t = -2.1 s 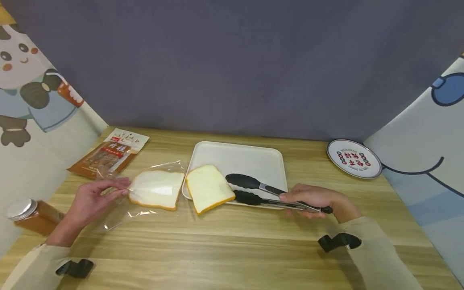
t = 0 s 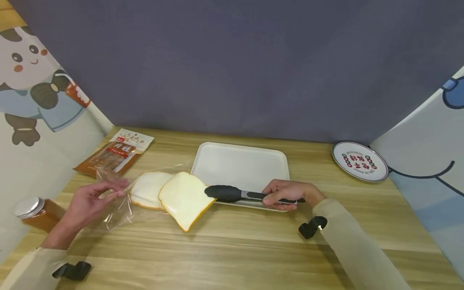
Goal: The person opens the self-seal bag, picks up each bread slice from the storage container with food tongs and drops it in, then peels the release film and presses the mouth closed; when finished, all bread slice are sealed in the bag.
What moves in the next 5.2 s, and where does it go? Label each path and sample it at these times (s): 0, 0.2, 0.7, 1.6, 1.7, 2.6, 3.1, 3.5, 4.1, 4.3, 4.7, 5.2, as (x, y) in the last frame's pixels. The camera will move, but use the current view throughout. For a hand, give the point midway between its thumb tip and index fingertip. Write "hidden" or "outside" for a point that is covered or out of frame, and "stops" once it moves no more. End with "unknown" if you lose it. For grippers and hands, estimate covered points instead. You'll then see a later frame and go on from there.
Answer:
white bread slice with orange crust: (186, 200) (183, 197) (185, 193) (184, 193) (183, 192) (182, 195) (181, 199) (176, 197) (179, 196) (178, 197) (180, 202) (181, 201)
right hand: (274, 206) (270, 202) (265, 201) (267, 209) (266, 209) (268, 208) (267, 208) (263, 205) (264, 205) (267, 205) (270, 209) (267, 210)

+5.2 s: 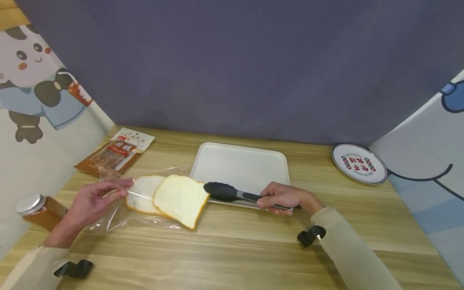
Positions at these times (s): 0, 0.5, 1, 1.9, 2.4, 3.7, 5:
black-tipped metal food tongs: (249, 196) (250, 198) (244, 199) (243, 197) (235, 193) (229, 192) (245, 182)
white bread slice with orange crust: (181, 200) (183, 200) (181, 202) (179, 204) (173, 199) (166, 200) (167, 201)
right hand: (266, 210) (267, 211) (263, 211) (263, 209) (253, 206) (246, 205) (261, 199)

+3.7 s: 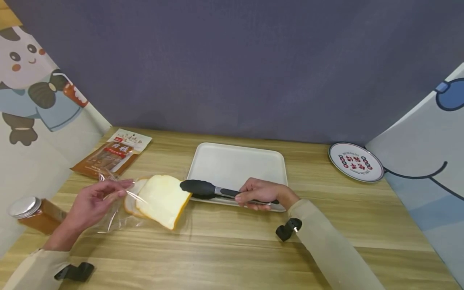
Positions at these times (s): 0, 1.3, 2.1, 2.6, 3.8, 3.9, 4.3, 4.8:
black-tipped metal food tongs: (227, 193) (243, 182) (324, 183) (329, 194) (327, 200) stops
right hand: (244, 205) (259, 199) (333, 203) (340, 212) (333, 222) (334, 222) (324, 203) (229, 225)

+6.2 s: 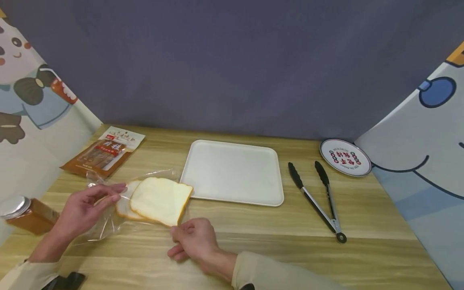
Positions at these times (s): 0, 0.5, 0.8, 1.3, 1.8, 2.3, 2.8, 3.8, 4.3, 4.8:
white bread slice with orange crust: (161, 201) (161, 201) (161, 201) (161, 201) (162, 198) (161, 197) (161, 190) (182, 181) (194, 182) (218, 172)
white bread slice with orange crust: (125, 202) (125, 202) (125, 202) (125, 202) (127, 203) (126, 204) (129, 202) (155, 204) (169, 200) (189, 173)
clear plastic self-seal bag: (133, 205) (133, 208) (132, 209) (132, 210) (133, 210) (134, 211) (142, 215) (168, 209) (186, 205) (213, 187)
left hand: (116, 200) (118, 200) (126, 186) (163, 170) (165, 169) (161, 170) (151, 162) (154, 164) (156, 162) (164, 161)
right hand: (173, 235) (177, 232) (177, 232) (176, 231) (177, 225) (177, 224) (187, 215) (220, 187) (238, 178) (267, 163)

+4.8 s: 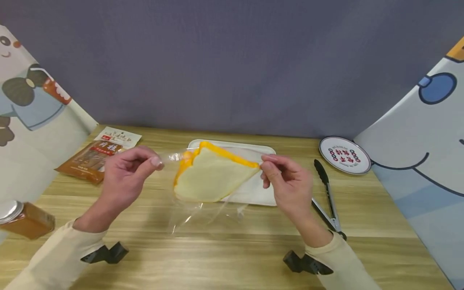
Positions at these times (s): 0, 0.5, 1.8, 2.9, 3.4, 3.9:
white bread slice with orange crust: (215, 172) (225, 188) (235, 206) stops
white bread slice with orange crust: (185, 174) (191, 187) (215, 190) (216, 191) stops
clear plastic self-seal bag: (210, 188) (220, 182) (229, 186) (229, 184) stops
left hand: (159, 162) (162, 163) (174, 160) stops
right hand: (265, 163) (283, 158) (291, 157) (293, 157) (297, 157) (297, 157)

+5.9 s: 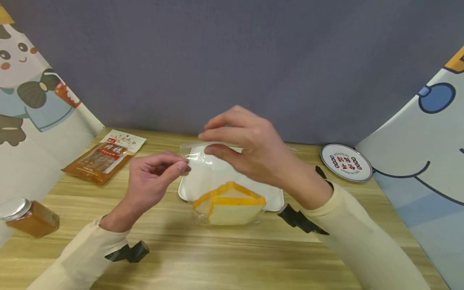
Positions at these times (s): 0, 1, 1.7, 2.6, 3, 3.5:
right hand: (205, 146) (183, 151) (184, 153) (185, 150) (183, 150) (187, 152)

